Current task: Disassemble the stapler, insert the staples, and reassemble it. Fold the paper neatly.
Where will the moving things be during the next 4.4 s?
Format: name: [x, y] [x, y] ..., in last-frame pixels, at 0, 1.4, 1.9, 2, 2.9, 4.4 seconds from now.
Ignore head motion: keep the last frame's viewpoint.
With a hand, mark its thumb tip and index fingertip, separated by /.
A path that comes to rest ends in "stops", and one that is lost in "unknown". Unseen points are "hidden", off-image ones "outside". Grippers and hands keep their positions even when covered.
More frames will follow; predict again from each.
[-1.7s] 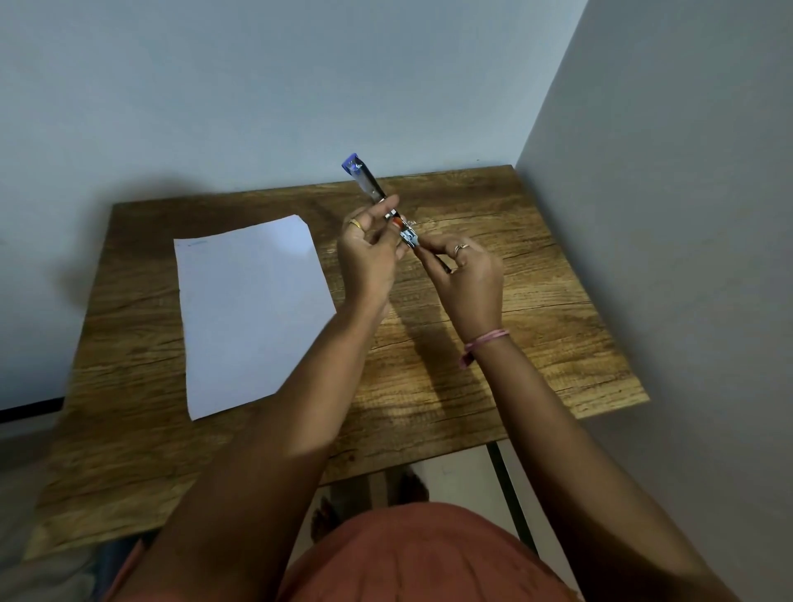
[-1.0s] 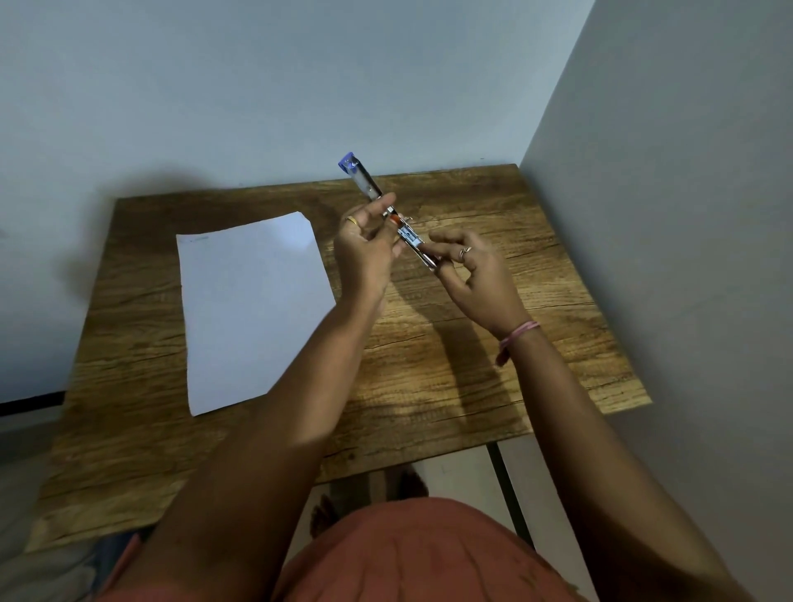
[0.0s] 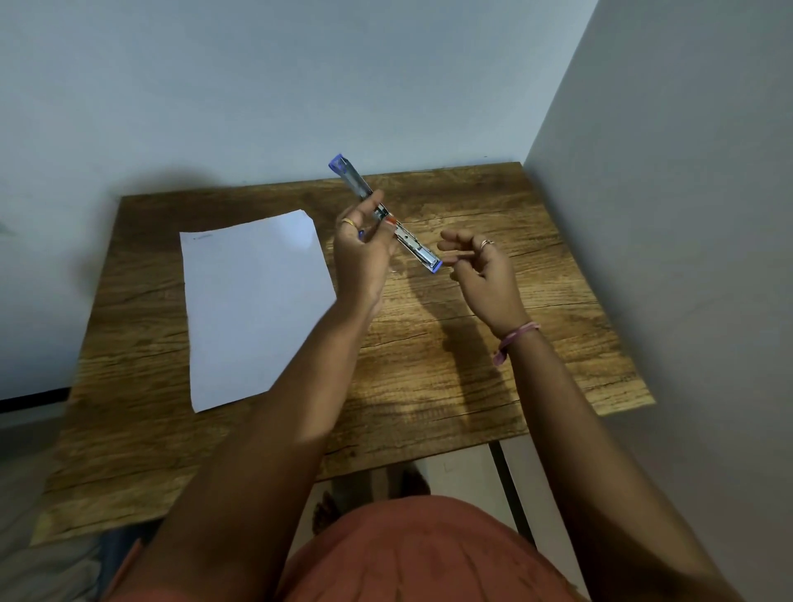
blue and silver stapler: [385, 215] [424, 261] [408, 276] [404, 277] [401, 251] [384, 262]
left hand: [392, 225]/[382, 196] [421, 264]/[431, 258] [426, 283]/[425, 274] [422, 287]/[424, 276] [348, 292]/[346, 281] [215, 307]/[186, 294]
right hand: [456, 262]/[442, 234] [427, 229]/[392, 245] [406, 250]/[381, 258] [403, 250]/[381, 258] [394, 246]/[407, 253] [305, 291]/[323, 269]

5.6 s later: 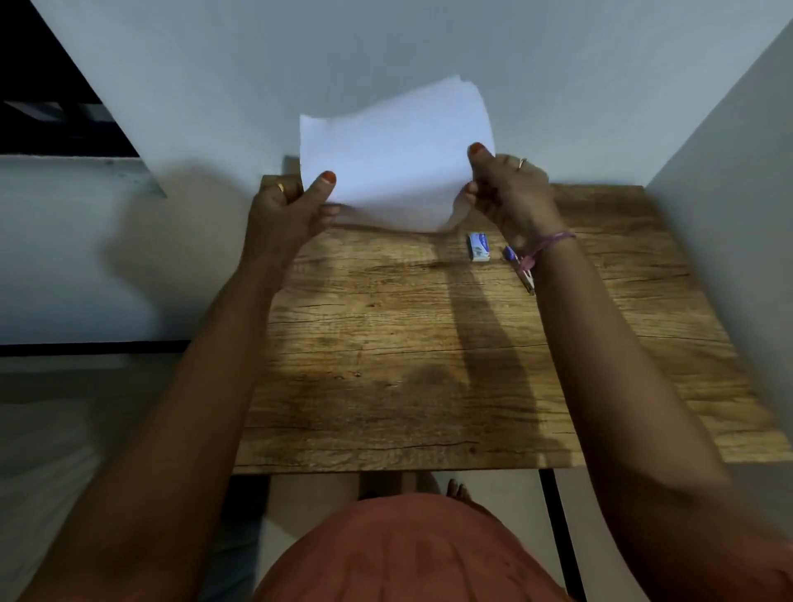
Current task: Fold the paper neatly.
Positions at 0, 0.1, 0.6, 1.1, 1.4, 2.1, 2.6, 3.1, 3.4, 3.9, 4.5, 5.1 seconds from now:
white paper sheets: [396, 159] [391, 125] [404, 278] [399, 292] [400, 292] [400, 289] [400, 289] [402, 290] [403, 290] [408, 291] [415, 291] [419, 291]
left hand: [330, 178]/[316, 194] [327, 183]/[327, 191] [353, 323]/[346, 326] [358, 315]/[339, 330] [357, 313]/[336, 318] [363, 306]/[343, 322] [363, 313]/[341, 320] [367, 325]/[342, 337] [366, 326]/[337, 297] [373, 321]/[419, 311] [387, 329]/[437, 322] [401, 346]/[436, 322]
right hand: [471, 152]/[483, 173] [473, 154]/[480, 174] [467, 307]/[472, 318] [464, 305]/[471, 311] [468, 300]/[476, 308] [466, 293]/[473, 299] [466, 291]/[474, 298] [475, 290]/[483, 297] [473, 288]/[486, 291] [480, 284]/[495, 282] [486, 279]/[499, 275] [484, 286]/[498, 274]

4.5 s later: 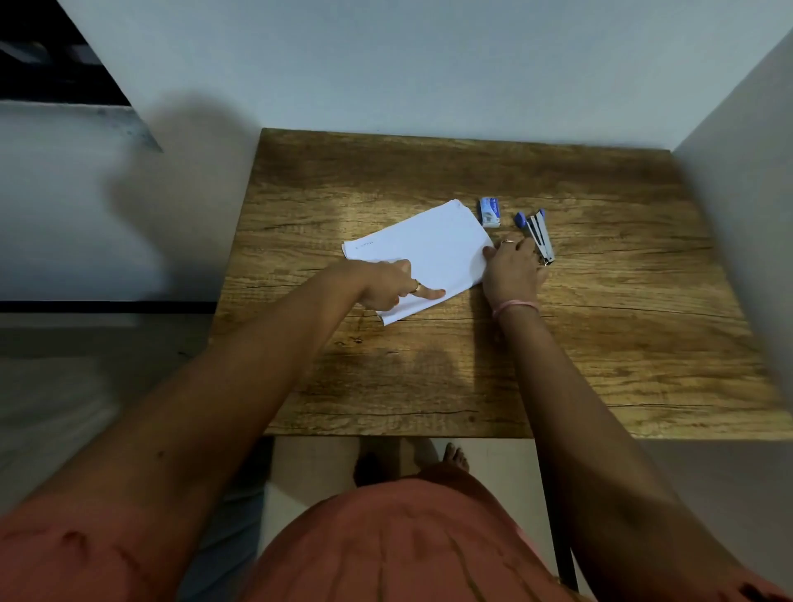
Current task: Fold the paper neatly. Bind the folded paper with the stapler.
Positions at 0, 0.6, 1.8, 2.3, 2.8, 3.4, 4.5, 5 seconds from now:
blue and silver stapler: [537, 235] [537, 235] [537, 235] [537, 235] [536, 235] [536, 235] [574, 259] [589, 243]
white paper sheets: [420, 257] [424, 257] [425, 257] [425, 255] [454, 211] [431, 188] [568, 129] [583, 149]
left hand: [390, 296]/[442, 290] [404, 313]/[441, 290] [395, 327]/[439, 284] [394, 326]/[437, 284] [415, 266]/[414, 249] [406, 254]/[399, 219] [534, 214]/[534, 172] [554, 198]/[575, 165]
right hand: [495, 246]/[509, 242] [493, 254]/[508, 242] [526, 278]/[519, 270] [487, 261]/[498, 266] [526, 236]/[539, 232] [547, 229]/[549, 239] [577, 239]/[556, 238] [612, 208]/[571, 219]

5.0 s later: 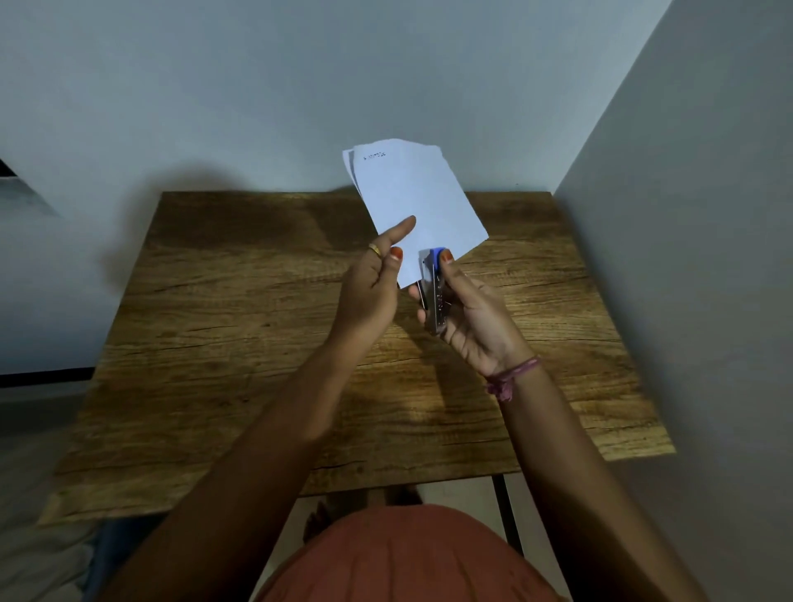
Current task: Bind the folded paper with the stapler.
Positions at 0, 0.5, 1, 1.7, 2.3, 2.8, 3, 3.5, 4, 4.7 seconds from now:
blue and silver stapler: [434, 289] [428, 298] [425, 292] [412, 297] [428, 284] [427, 286] [425, 284] [421, 287] [417, 290] [460, 280]
white paper sheets: [415, 206] [424, 206] [417, 204] [404, 212] [411, 187] [424, 184] [427, 182] [422, 187] [423, 200] [373, 208]
left hand: [397, 251]/[414, 220] [397, 251]/[416, 221] [441, 277]/[392, 233] [401, 232]/[418, 235] [380, 227]/[390, 221] [390, 212]/[405, 212] [421, 288]/[413, 291] [436, 264]/[435, 268] [398, 250]/[430, 271] [330, 232]/[342, 228]
right hand: [441, 258]/[415, 268] [432, 267]/[416, 278] [421, 268]/[406, 274] [404, 266]/[397, 280] [434, 252]/[411, 262] [432, 255]/[413, 262] [429, 256]/[413, 268] [415, 261]/[406, 264] [414, 258]/[414, 277] [438, 280]/[452, 279]

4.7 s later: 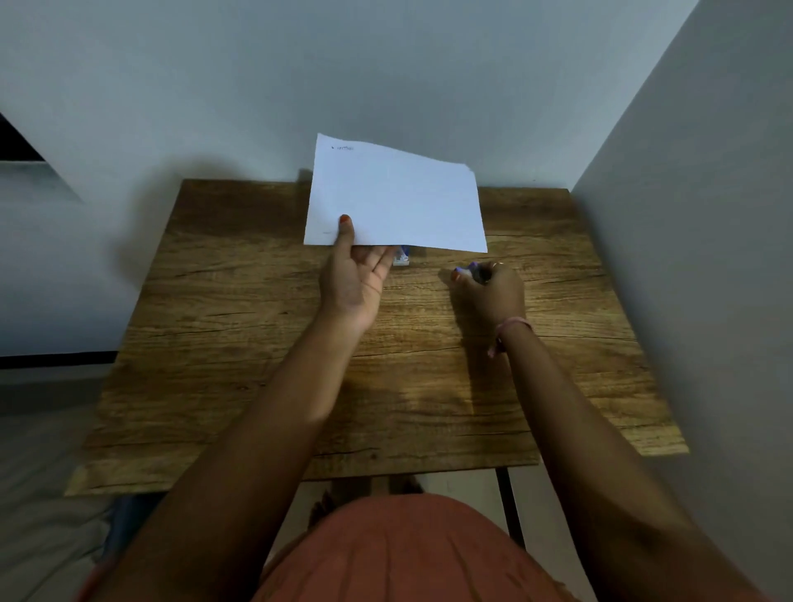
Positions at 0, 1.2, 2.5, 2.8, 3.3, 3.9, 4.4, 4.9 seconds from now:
blue and silver stapler: [476, 274] hidden hidden [499, 303] stops
white paper sheets: [395, 199] [416, 247] [443, 272] [448, 267] [445, 293] [453, 295] [435, 301] [429, 294]
left hand: [352, 222]/[363, 218] [367, 262]/[362, 258] [385, 234]/[383, 243] [391, 243]/[389, 241] [413, 247]/[409, 241] [448, 243]/[451, 229] [425, 243]/[424, 229] [436, 206]/[431, 213]
right hand: [455, 273]/[468, 273] [452, 255]/[442, 252] [483, 254]/[473, 251] [493, 249]/[478, 248] [499, 242]/[480, 234] [460, 236]/[451, 229] [452, 250]/[445, 252] [444, 234]/[438, 238]

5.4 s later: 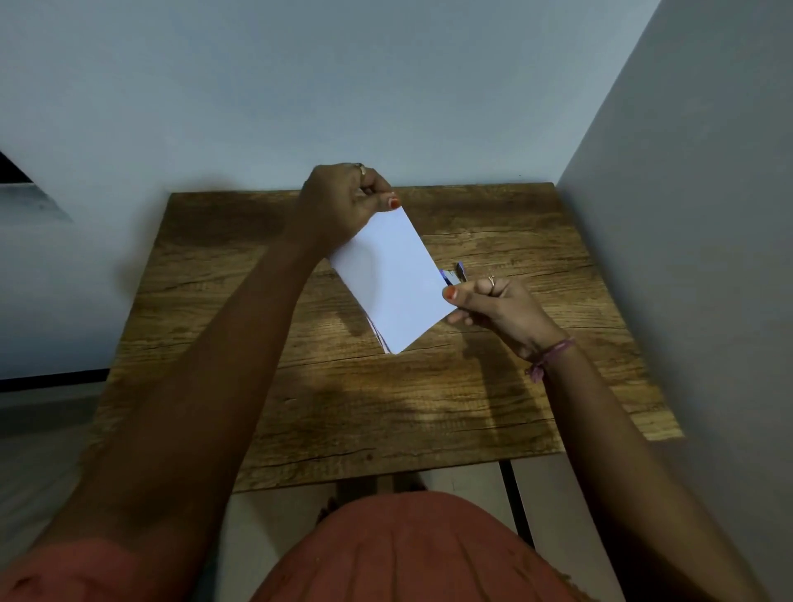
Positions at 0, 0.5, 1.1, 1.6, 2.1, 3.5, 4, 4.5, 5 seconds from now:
blue and silver stapler: [457, 278] [457, 278] [457, 278] [442, 267] [378, 209] [407, 242] [404, 244] [397, 257] [396, 237]
white paper sheets: [390, 276] [398, 293] [398, 243] [366, 220] [387, 174] [425, 179] [408, 179] [403, 181] [398, 175]
left hand: [391, 196]/[389, 194] [407, 220]/[412, 221] [390, 279]/[391, 253] [366, 266]/[363, 231] [398, 239]/[384, 188] [421, 261]/[416, 195] [451, 253]/[428, 238] [438, 252]/[431, 236] [401, 221]/[413, 210]
right hand: [446, 295]/[443, 301] [439, 304]/[433, 304] [443, 256]/[443, 267] [445, 284]/[455, 273] [446, 240]/[417, 250] [441, 242]/[423, 250] [423, 245]/[410, 256] [415, 247]/[406, 248] [437, 235]/[422, 248]

